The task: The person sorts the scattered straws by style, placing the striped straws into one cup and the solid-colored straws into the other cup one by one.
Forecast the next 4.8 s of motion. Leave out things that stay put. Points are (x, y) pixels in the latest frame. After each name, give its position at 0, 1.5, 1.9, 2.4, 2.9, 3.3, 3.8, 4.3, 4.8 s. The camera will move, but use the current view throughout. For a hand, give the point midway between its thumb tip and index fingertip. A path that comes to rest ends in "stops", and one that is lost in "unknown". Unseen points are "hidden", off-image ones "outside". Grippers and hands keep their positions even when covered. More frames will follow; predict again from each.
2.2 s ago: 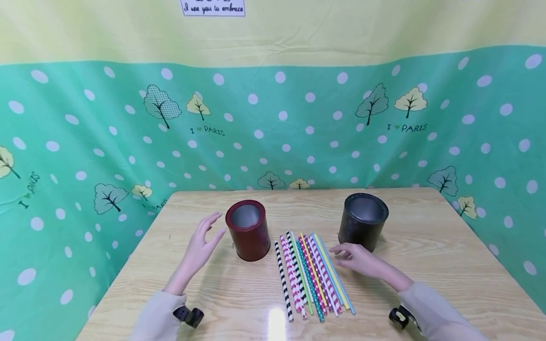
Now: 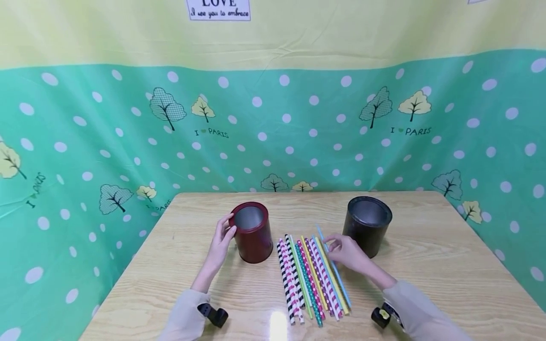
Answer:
solid blue straw: (334, 268) (280, 189) (272, 193) (260, 218) stops
right hand: (324, 250) (278, 181) (271, 185) (278, 196) (293, 215) (302, 229) (313, 243) (316, 252) (319, 258)

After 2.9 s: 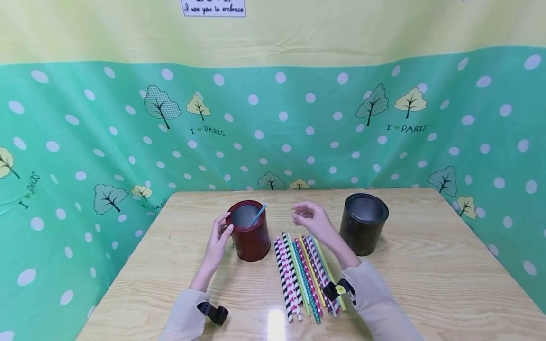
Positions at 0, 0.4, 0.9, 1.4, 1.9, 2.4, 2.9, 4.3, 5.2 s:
solid blue straw: (327, 271) (327, 271) (327, 271) (327, 271) (326, 269) (327, 270) (327, 270) (323, 262) (302, 240)
solid yellow straw: (328, 270) (328, 270) (328, 270) (331, 273) (336, 270) (338, 245) stops
right hand: (290, 213) (299, 228) (310, 241) (313, 250) (316, 256) (315, 259) (314, 259) (314, 246) (298, 234)

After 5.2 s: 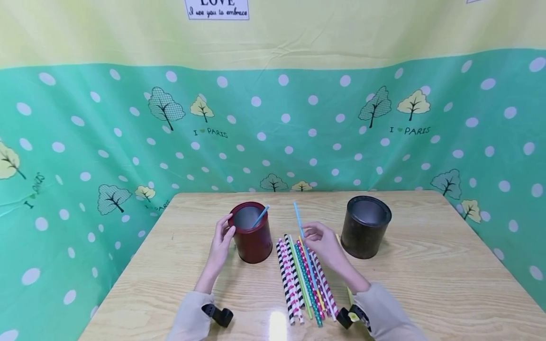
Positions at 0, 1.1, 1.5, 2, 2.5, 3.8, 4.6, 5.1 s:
solid blue straw: (304, 242) (286, 223) (283, 209) (280, 195) (273, 198) (262, 216) stops
right hand: (300, 235) (284, 217) (281, 204) (278, 192) (273, 195) (291, 227) (304, 248) (306, 258)

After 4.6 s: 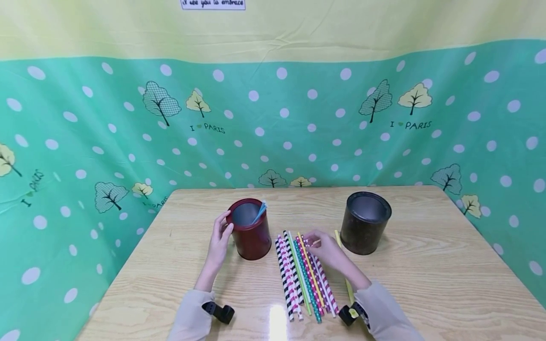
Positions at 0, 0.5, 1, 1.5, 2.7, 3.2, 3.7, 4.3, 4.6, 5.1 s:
magenta and white striped straw: (323, 274) (324, 274) (329, 274) (333, 274) (341, 274) stops
solid white straw: (320, 276) (320, 276) (320, 276) (321, 277) (325, 278) (328, 276) (322, 266) (314, 254) (308, 246) (295, 230)
right hand: (303, 245) (305, 255) (311, 260) (311, 263) (312, 265) (315, 262) (313, 250) (310, 239) (306, 233) (292, 221)

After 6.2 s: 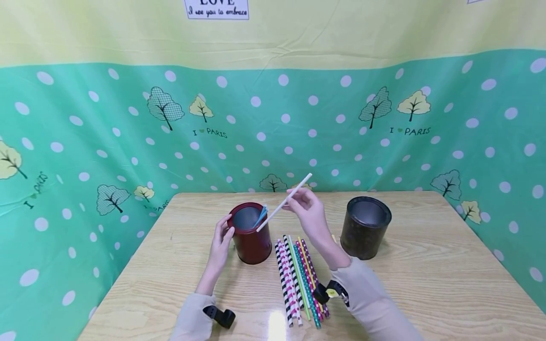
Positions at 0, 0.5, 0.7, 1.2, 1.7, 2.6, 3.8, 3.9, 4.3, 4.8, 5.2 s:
solid white straw: (284, 203) (278, 201) (275, 201) (259, 219) stops
purple polka-dot straw: (315, 275) (315, 275) (315, 275) (315, 275) (315, 275) (315, 275) (317, 277) (317, 277) (323, 272) (327, 272) (330, 273)
right hand: (285, 197) (277, 196) (273, 198) (271, 200) (285, 217) (297, 243) (302, 260) (302, 260) (304, 265) stops

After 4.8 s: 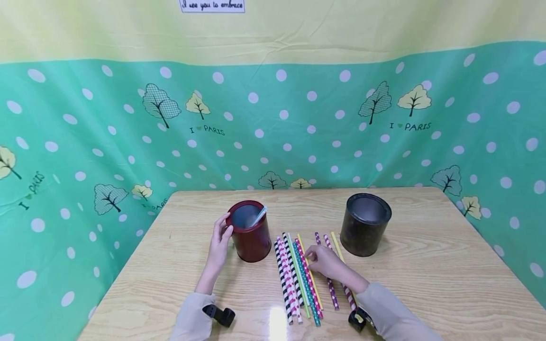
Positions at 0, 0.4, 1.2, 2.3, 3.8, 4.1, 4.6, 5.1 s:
purple polka-dot straw: (327, 271) (329, 271) (324, 242) stops
solid yellow straw: (311, 271) (312, 271) (316, 271) (311, 259) (290, 225) (285, 217) (279, 204) (276, 199)
right hand: (303, 265) (304, 264) (306, 266) (306, 254) (286, 224) (282, 218) (275, 207) (271, 202)

